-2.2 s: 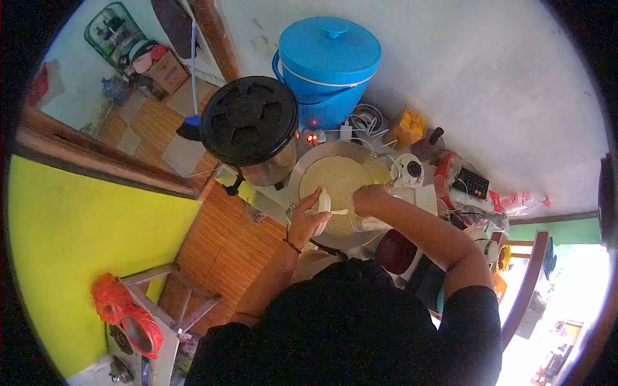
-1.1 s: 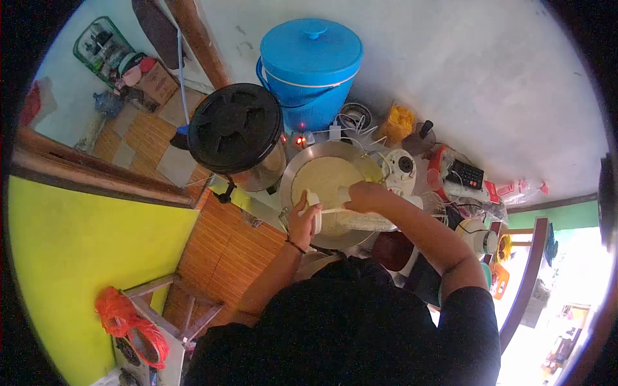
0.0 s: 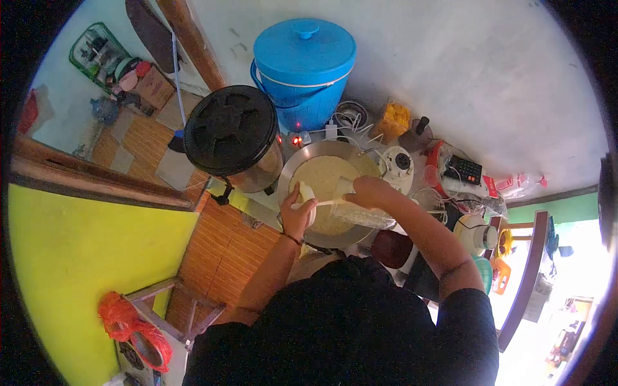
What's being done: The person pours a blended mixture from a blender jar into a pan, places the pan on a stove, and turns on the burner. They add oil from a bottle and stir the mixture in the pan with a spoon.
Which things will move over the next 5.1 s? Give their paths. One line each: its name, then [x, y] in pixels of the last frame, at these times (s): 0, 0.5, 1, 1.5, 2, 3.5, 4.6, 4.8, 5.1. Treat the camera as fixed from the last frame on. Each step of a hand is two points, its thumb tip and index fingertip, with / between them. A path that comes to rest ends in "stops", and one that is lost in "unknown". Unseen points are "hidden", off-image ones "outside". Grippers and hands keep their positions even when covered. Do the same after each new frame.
clear blender jar: [373, 208] [375, 204] [388, 206] [389, 205] [389, 204] [383, 211] [435, 200] [449, 174] [439, 150]
white blender lid with stirrer: [306, 204] [314, 204] [310, 206] [315, 209] [317, 210] [307, 208] [368, 176] [384, 151] [404, 126]
left hand: [313, 201]/[300, 184] [316, 199]/[311, 179] [311, 200]/[305, 181] [318, 204]/[311, 185] [319, 205]/[313, 187] [307, 203]/[302, 182] [364, 174]/[380, 138] [384, 143]/[392, 114] [413, 119]/[412, 94]
right hand: [345, 199]/[360, 192] [346, 198]/[361, 189] [351, 209]/[362, 200] [356, 209]/[364, 200] [355, 210]/[363, 200] [373, 204]/[386, 197] [463, 211]/[458, 216] [475, 190]/[473, 197] [464, 162]/[462, 171]

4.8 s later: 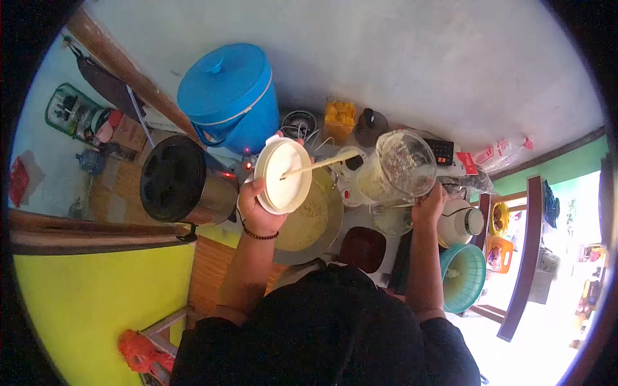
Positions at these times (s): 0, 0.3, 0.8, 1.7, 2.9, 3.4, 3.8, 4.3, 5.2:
clear blender jar: [394, 169] [382, 144] [366, 142] [377, 154] [362, 153] stops
white blender lid with stirrer: [284, 176] [305, 139] [300, 131] [389, 132] [373, 131] stops
steel two-handled pan: [303, 218] [303, 218] [303, 218] [303, 218] [303, 218] [290, 210] [293, 212] [293, 216] [267, 251]
left hand: [256, 179]/[282, 135] [290, 138]/[304, 102] [293, 129]/[295, 96] [395, 157]/[394, 111] [339, 178]/[325, 159] [253, 225]/[239, 216] [241, 243]/[249, 245] [232, 243]/[243, 250] [192, 301]/[206, 293]
right hand: [434, 178]/[431, 189] [418, 147]/[416, 159] [399, 138]/[400, 153] [399, 139]/[397, 153] [363, 189]/[363, 193] [326, 182]/[327, 163] [327, 172]/[326, 160] [332, 171]/[333, 170] [313, 204]/[313, 207]

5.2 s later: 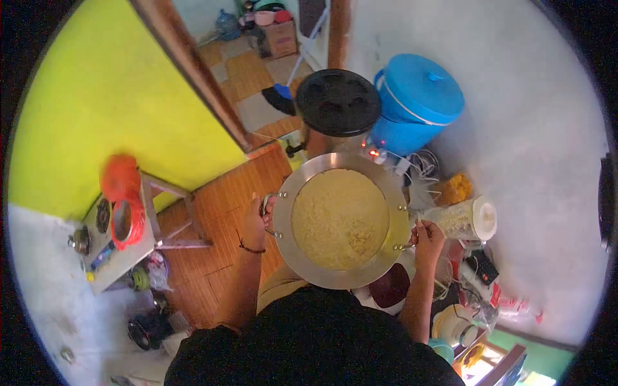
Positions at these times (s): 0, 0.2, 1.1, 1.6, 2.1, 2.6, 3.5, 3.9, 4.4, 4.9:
steel two-handled pan: [340, 220] [315, 227] [135, 275] [111, 278] [88, 266] [83, 244] [92, 216] [97, 214] [98, 212] [101, 208]
left hand: [255, 195]/[274, 201] [227, 213]/[247, 215] [101, 302]/[109, 293] [91, 304]/[96, 295] [70, 288]/[74, 281] [65, 260]/[70, 254] [74, 224]/[79, 221] [78, 221]/[83, 220] [79, 218]/[84, 217] [81, 215]/[85, 214]
right hand: [419, 223]/[416, 224] [399, 217]/[396, 218] [156, 224]/[157, 224] [113, 237]/[114, 238] [90, 229]/[92, 228] [86, 215]/[88, 215] [96, 198]/[97, 197] [100, 197]/[102, 196] [101, 194]/[102, 194] [105, 191]/[106, 191]

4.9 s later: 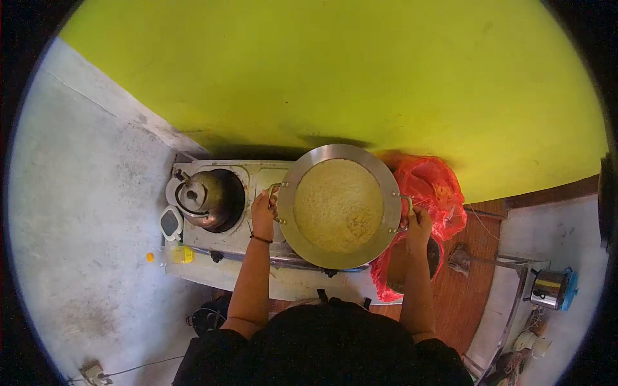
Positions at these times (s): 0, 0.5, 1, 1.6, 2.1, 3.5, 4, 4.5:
left hand: [265, 189]/[278, 189] [269, 198]/[273, 195] [274, 224]/[264, 212] [295, 261]/[287, 249] [296, 270]/[292, 260] [311, 281]/[304, 273] [306, 288]/[301, 280] [288, 270]/[286, 263]
right hand: [411, 211]/[408, 210] [410, 212]/[408, 211] [345, 272]/[348, 269] [325, 275]/[331, 280] [331, 278]/[332, 276] [330, 281]/[330, 277] [336, 282]/[334, 278] [346, 283]/[342, 276]

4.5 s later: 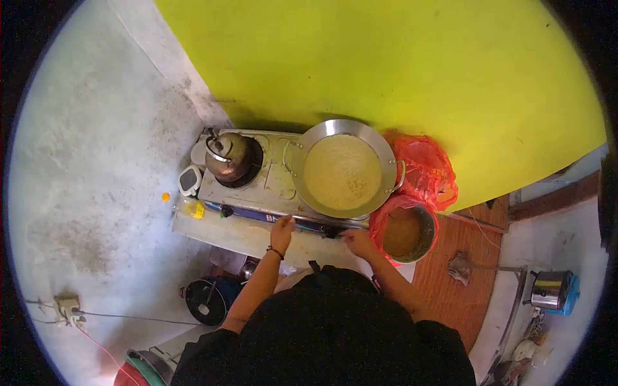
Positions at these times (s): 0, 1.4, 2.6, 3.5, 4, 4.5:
left hand: [293, 220]/[291, 216] [285, 160]/[280, 159] [271, 267]/[270, 262] [296, 252]/[297, 248] [364, 249]/[366, 241] [387, 249]/[386, 230]
right hand: [345, 240]/[342, 235] [401, 180]/[403, 184] [379, 229]/[380, 230] [380, 242]/[382, 238] [394, 241]/[396, 236] [421, 218]/[425, 205]

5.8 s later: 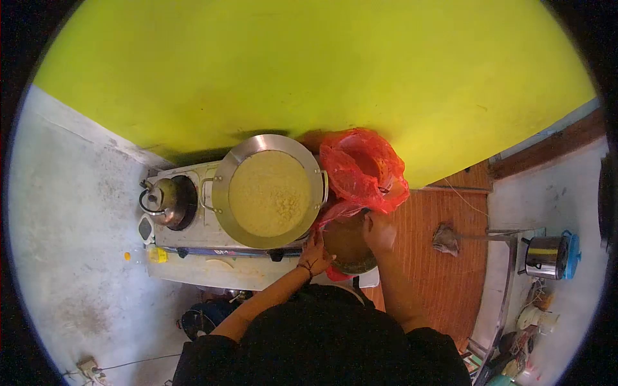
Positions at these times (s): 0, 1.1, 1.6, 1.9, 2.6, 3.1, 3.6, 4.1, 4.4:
left hand: [335, 257]/[318, 229] [320, 266]/[317, 253] [272, 262]/[271, 260] [229, 241]/[229, 238] [199, 199]/[199, 196] [218, 223]/[209, 215] [264, 272]/[270, 263] [268, 282]/[283, 269] [282, 282]/[290, 267]
right hand: [367, 222]/[371, 209] [342, 213]/[344, 196] [326, 207]/[328, 193] [327, 204]/[328, 192] [330, 193]/[335, 189] [331, 214]/[336, 211] [319, 260]/[322, 257] [329, 252]/[331, 246] [319, 255]/[318, 248]

